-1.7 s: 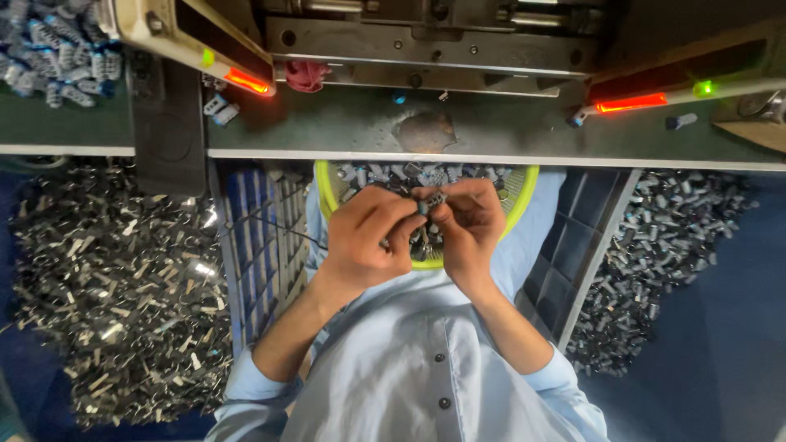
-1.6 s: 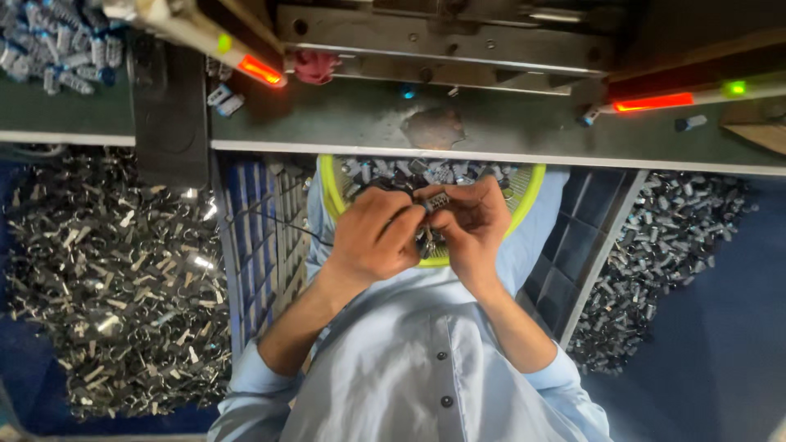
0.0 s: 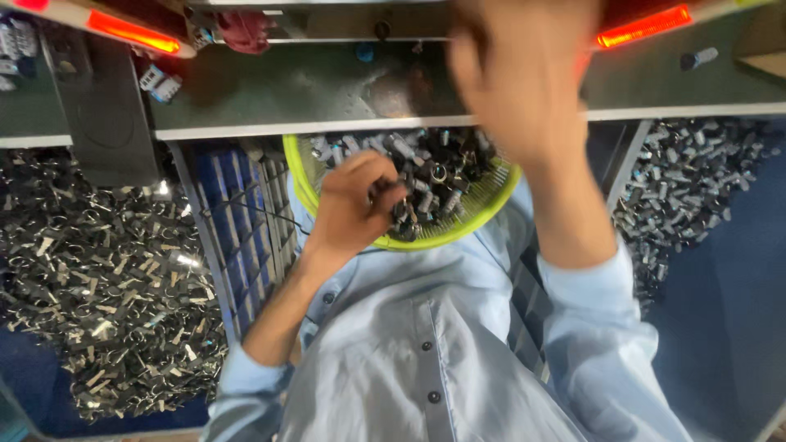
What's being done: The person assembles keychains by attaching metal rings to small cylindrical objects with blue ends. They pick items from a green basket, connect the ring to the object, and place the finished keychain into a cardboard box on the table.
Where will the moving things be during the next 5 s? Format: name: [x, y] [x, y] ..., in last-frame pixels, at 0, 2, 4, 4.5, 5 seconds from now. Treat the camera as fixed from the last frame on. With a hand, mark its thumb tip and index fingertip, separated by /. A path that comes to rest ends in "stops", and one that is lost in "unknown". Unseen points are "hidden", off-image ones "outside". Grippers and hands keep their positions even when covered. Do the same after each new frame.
left hand: [399, 192]/[387, 187] [330, 216]/[353, 220] [434, 260]/[439, 245] [677, 379]/outside [630, 269]/[647, 239]

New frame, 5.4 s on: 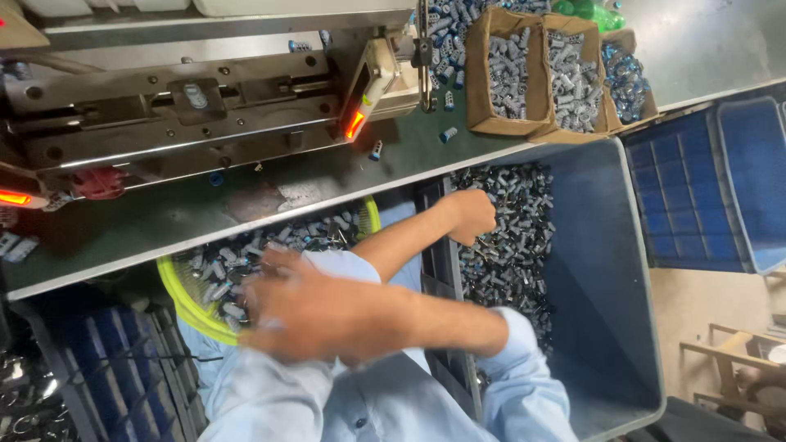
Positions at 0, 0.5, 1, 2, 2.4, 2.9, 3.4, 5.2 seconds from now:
grey cylindrical piece with blue end: hidden hidden hidden [305, 259] [314, 217] [212, 84] [212, 91] hidden
left hand: [473, 240]/[477, 230] [471, 238]/[470, 220] [321, 290]/[322, 281] [281, 275]/[281, 279] [272, 325]/[265, 322] [248, 433]/[248, 423] [202, 338]/[214, 310] [281, 287]/[270, 261]
right hand: [327, 372]/[239, 353] outside [329, 334]/[328, 332] [309, 264]/[305, 245] [313, 217]/[327, 210] [229, 79]/[219, 76] [276, 266]/[264, 263] unknown

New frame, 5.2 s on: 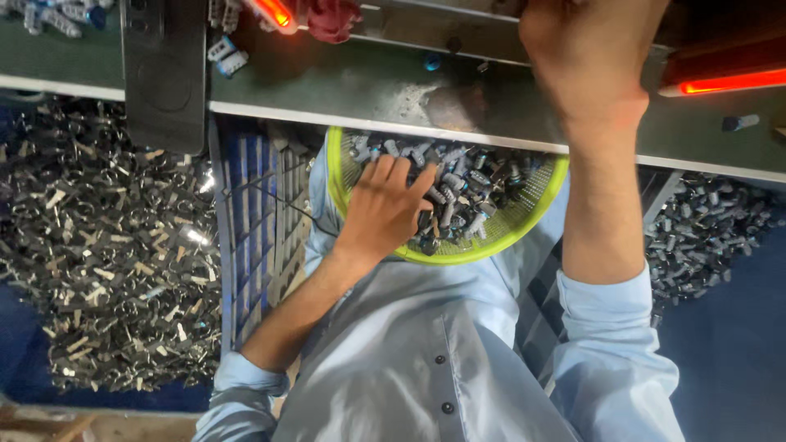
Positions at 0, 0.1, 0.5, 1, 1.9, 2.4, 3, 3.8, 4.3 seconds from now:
grey cylindrical piece with blue end: hidden hidden hidden [464, 205] [539, 78] hidden hidden hidden hidden
left hand: [425, 203]/[428, 172] [426, 198]/[431, 172] [414, 212]/[420, 202] [437, 215]/[444, 203] [405, 207]/[414, 223] [386, 216]/[395, 236] [428, 217]/[420, 207] [413, 211]/[423, 198] [421, 200]/[429, 192]

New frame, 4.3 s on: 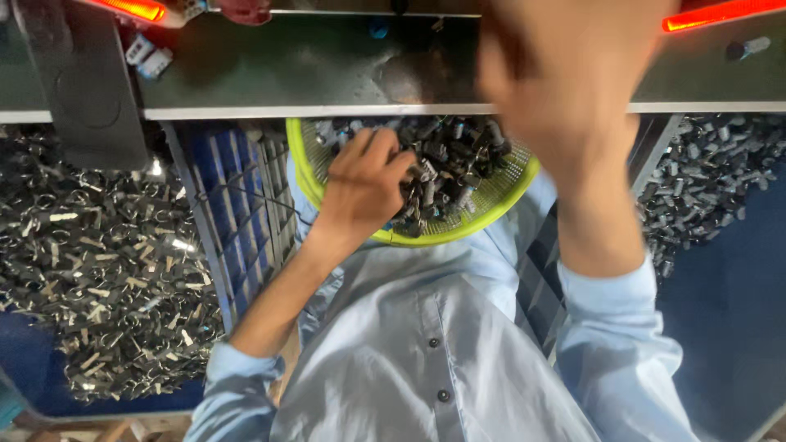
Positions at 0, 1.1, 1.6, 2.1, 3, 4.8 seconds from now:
grey cylindrical piece with blue end: hidden [467, 185] [508, 76] hidden hidden hidden
left hand: [400, 177]/[406, 168] [427, 216]/[423, 206] [352, 184]/[382, 202] [341, 189]/[368, 203] [397, 203]/[397, 191] [389, 75]/[355, 10]
right hand: [518, 45]/[510, 6] [463, 183]/[490, 175] [507, 74]/[557, 51] unknown

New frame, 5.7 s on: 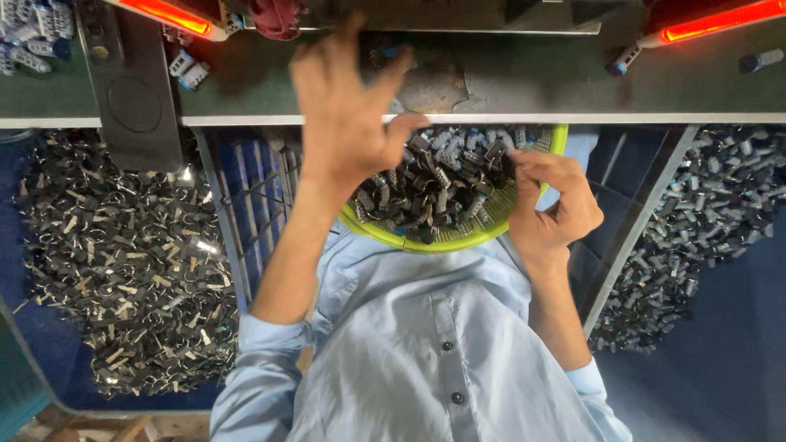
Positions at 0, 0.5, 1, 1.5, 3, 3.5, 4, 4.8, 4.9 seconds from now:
left hand: [429, 121]/[408, 52] [420, 128]/[381, 48] [402, 143]/[378, 63] [352, 161]/[393, 149] [493, 303]/[533, 289] [427, 225]/[442, 214] [360, 184]/[360, 177] [460, 215]/[470, 187] [471, 206]/[482, 179]
right hand: [529, 164]/[534, 170] [500, 171]/[497, 174] [433, 152]/[428, 145] [370, 102]/[343, 62] [523, 164]/[513, 177] unknown

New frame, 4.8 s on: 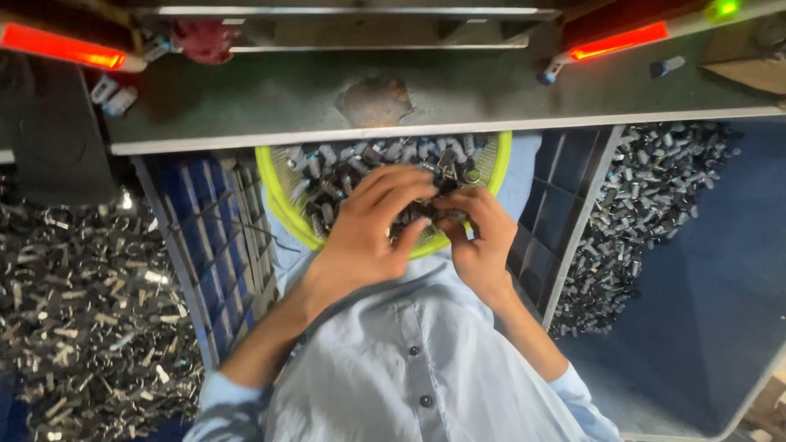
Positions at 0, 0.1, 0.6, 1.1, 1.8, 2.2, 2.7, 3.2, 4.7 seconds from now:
grey cylindrical piece with blue end: hidden [453, 202] [451, 205] [485, 186] [434, 132] hidden hidden hidden hidden
metal key ring with black tab: [420, 211] [426, 201] [423, 206] [393, 240] hidden hidden hidden hidden hidden
left hand: [416, 225]/[423, 198] [427, 215]/[434, 189] [426, 211]/[428, 198] [401, 235]/[401, 227] [320, 212]/[318, 204] [292, 219]/[289, 211] [322, 227]/[320, 212] [370, 207]/[366, 189] [385, 207]/[378, 192]
right hand: [450, 217]/[448, 200] [449, 211]/[451, 192] [458, 210]/[460, 196] [478, 188]/[498, 180] [446, 123]/[468, 112] outside [405, 195]/[402, 176] [403, 198]/[389, 183] [493, 71]/[489, 33]

